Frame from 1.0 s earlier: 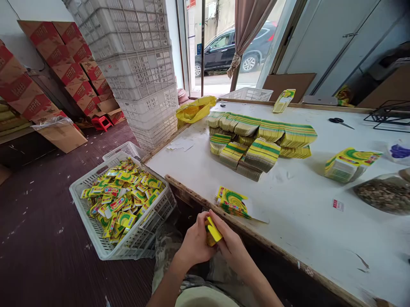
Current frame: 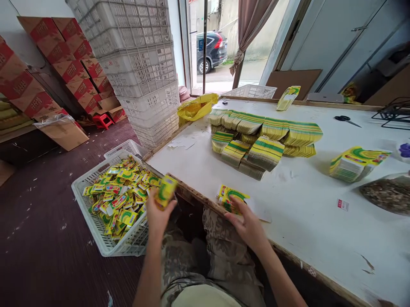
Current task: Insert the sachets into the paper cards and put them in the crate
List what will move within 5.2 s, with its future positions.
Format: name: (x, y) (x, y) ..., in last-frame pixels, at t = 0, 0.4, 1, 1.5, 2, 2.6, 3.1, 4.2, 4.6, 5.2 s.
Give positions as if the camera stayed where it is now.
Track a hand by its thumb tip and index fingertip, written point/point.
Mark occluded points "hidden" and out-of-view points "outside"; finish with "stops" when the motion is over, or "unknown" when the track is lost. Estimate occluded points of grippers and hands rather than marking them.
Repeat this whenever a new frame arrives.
yellow-green paper card with sachet: (157, 193) (126, 174) stops
yellow-green paper card with sachet: (233, 198) (234, 200) (226, 200) (197, 217) (194, 217) (202, 218) (209, 212) (223, 229) (216, 224) (208, 225)
right hand: (227, 214)/(228, 198) (241, 208)/(240, 201) (229, 213)/(235, 208) (205, 227)/(209, 224) (206, 236)/(206, 212) (206, 229)/(205, 214) (216, 215)/(212, 214) (223, 219)/(220, 203) (214, 231)/(210, 207) (217, 230)/(209, 228)

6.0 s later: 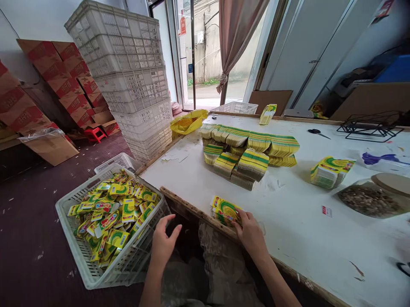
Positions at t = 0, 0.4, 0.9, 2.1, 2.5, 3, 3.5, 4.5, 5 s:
yellow-green paper card with sachet: (227, 210) (228, 209) (187, 233) (205, 235) (208, 246) (204, 236) (202, 238) hidden hidden
yellow-green paper card with sachet: hidden hidden (228, 209) (228, 209) (228, 209) (228, 209) (228, 209) (226, 208) (191, 230)
left hand: (178, 223)/(174, 215) (192, 231)/(191, 224) (181, 222)/(190, 220) (212, 256)/(204, 225) (213, 262)/(209, 237) (204, 249)/(200, 228) (205, 253)/(203, 230) (190, 228)/(189, 223) (182, 224)/(194, 219)
right hand: (236, 220)/(234, 211) (236, 218)/(239, 210) (197, 253)/(198, 234) (213, 229)/(212, 212) (206, 240)/(201, 219) (212, 241)/(204, 222) (208, 242)/(203, 226) (239, 223)/(237, 213) (203, 246)/(203, 229)

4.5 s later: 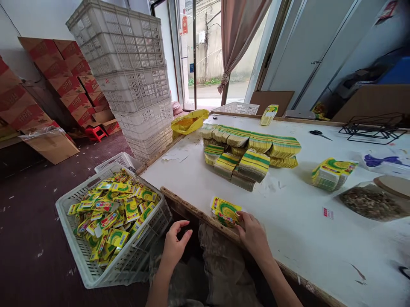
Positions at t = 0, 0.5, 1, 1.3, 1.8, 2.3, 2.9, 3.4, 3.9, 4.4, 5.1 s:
yellow-green paper card with sachet: (227, 210) (192, 232) (203, 231) (207, 230) (212, 245) (206, 247) (203, 243) (150, 206) (110, 206) stops
yellow-green paper card with sachet: hidden (230, 210) (230, 210) (230, 210) (230, 210) (230, 210) (230, 210) (230, 210) (228, 212) (205, 221) (195, 237)
left hand: (190, 229)/(189, 224) (182, 225)/(194, 220) (193, 231)/(195, 225) (186, 230)/(187, 214) (217, 262)/(211, 228) (212, 258)/(206, 232) (204, 258)/(203, 235) (160, 217)/(145, 206) (171, 222)/(167, 214) (203, 239)/(204, 225) (182, 233)/(192, 226)
right hand: (240, 225)/(237, 215) (203, 248)/(204, 230) (208, 239)/(208, 237) (221, 233)/(213, 234) (212, 233)/(215, 214) (204, 249)/(198, 227) (211, 252)/(202, 245) (225, 224)/(225, 209) (239, 224)/(238, 213) (217, 239)/(219, 219) (195, 261)/(194, 236)

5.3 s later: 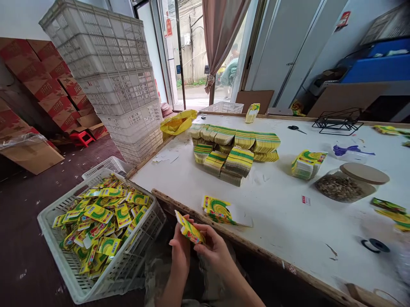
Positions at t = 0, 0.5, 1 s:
yellow-green paper card with sachet: (190, 229) (197, 226) (192, 246)
left hand: (175, 236)/(187, 223) (189, 228)/(194, 230) (183, 238)/(177, 218)
right hand: (193, 247)/(192, 230) (202, 233)/(196, 230) (202, 244)/(192, 240)

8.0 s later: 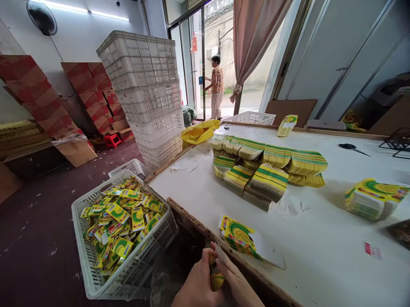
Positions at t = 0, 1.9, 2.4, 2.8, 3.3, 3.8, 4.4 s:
yellow-green paper card with sachet: (217, 271) hidden hidden (226, 267) (215, 269) (215, 264) (215, 261)

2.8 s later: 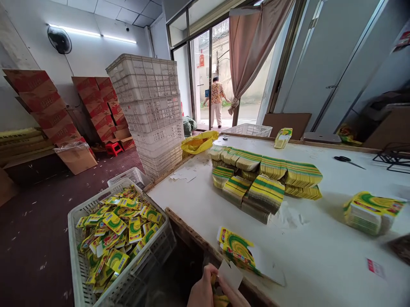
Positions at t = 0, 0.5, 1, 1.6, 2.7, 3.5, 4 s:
yellow-green paper card with sachet: (224, 283) (213, 285) (213, 279) (213, 275) hidden hidden hidden
yellow-green paper card with sachet: (236, 246) (236, 246) (236, 246) (236, 246) (237, 246) (199, 270) (218, 268)
left hand: (221, 297)/(217, 277) (219, 301)/(214, 270) (215, 305)/(213, 271) (210, 288)/(208, 262) (208, 280)/(208, 267) (186, 255)/(202, 253) (200, 272)/(198, 242)

